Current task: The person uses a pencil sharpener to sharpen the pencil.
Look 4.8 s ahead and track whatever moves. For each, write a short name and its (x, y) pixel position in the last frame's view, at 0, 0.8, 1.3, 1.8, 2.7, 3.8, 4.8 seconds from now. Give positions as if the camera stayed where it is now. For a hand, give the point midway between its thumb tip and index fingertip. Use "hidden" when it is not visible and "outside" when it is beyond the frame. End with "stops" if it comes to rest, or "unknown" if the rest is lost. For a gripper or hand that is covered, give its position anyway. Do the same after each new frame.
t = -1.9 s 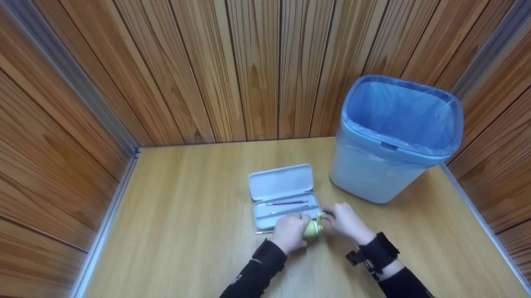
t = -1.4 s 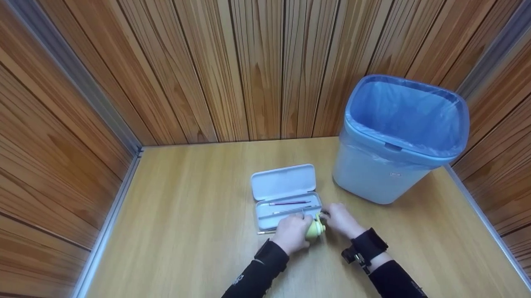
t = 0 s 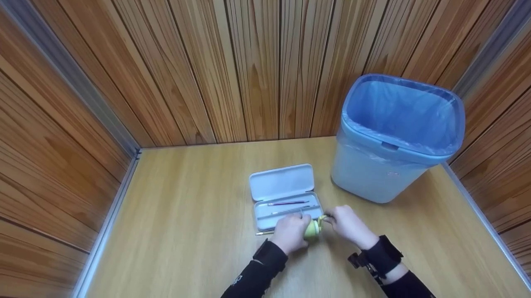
right hand: (327, 221) (327, 241) (333, 239) (326, 216) (325, 244) (327, 219) (323, 218)

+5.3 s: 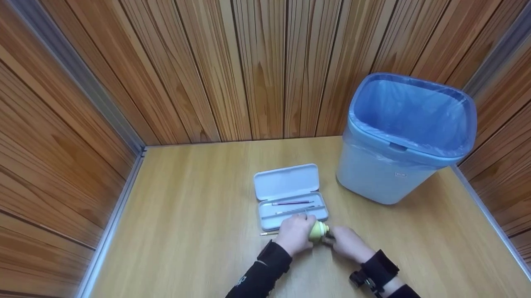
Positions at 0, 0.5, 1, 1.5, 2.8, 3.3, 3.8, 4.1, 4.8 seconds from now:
right hand: (328, 243) (334, 246) (334, 225) (330, 215) (333, 251) (336, 239) (332, 219) (329, 214) (331, 232)

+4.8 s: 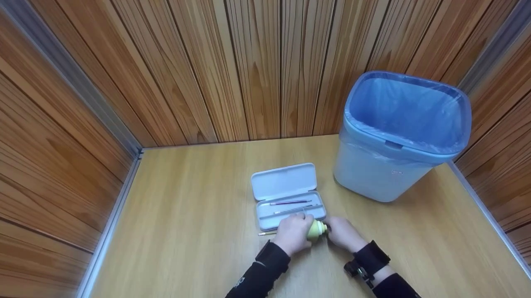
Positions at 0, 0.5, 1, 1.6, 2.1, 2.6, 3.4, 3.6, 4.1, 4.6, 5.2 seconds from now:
yellow-green hand-crank pencil sharpener: (314, 228) (314, 228) (313, 228) (309, 228) (302, 231) stops
yellow pencil: (273, 233) (273, 233) (273, 232) (281, 232) (279, 232) (278, 232) (249, 233) (246, 229) (264, 209) (286, 202) (292, 206)
left hand: (313, 235) (314, 235) (313, 235) (302, 226) (274, 236) (271, 236) (239, 238) (238, 234) (256, 215) (273, 203) (278, 207)
right hand: (329, 231) (327, 236) (327, 238) (332, 228) (297, 231) (299, 234) stops

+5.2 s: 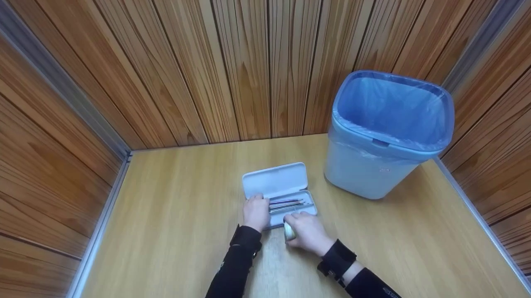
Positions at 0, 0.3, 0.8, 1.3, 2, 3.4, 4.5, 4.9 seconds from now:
yellow-green hand-crank pencil sharpener: (292, 231) (292, 231) (292, 231) (293, 231) (292, 230) (292, 230) (303, 227) (307, 227)
dark red pencil: (282, 202) (282, 202) (282, 203) (263, 203) (258, 234) (272, 230) (263, 233) (269, 231)
left hand: (270, 207) (272, 202) (272, 202) (252, 206) (245, 238) (268, 236) (305, 227) (309, 235)
right hand: (291, 234) (291, 234) (291, 234) (290, 234) (291, 235) (290, 234) (321, 231) (319, 233)

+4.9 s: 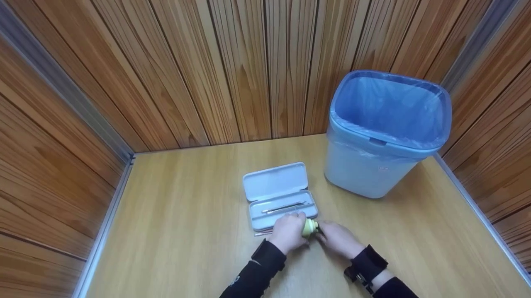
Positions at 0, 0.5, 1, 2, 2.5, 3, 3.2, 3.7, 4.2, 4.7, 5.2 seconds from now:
right hand: (319, 232) (320, 237) (326, 246) (320, 213) (317, 211) (321, 225) (321, 229) (325, 241) (326, 244) (323, 221) (318, 210)

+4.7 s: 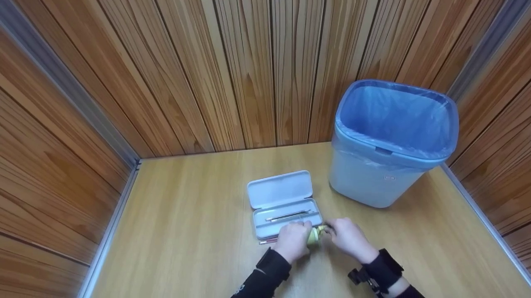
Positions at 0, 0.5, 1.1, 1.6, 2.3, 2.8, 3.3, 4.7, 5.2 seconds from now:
right hand: (328, 231) (323, 219) (322, 226) (328, 241) (331, 256) (327, 224) (326, 237) (326, 225) (322, 226)

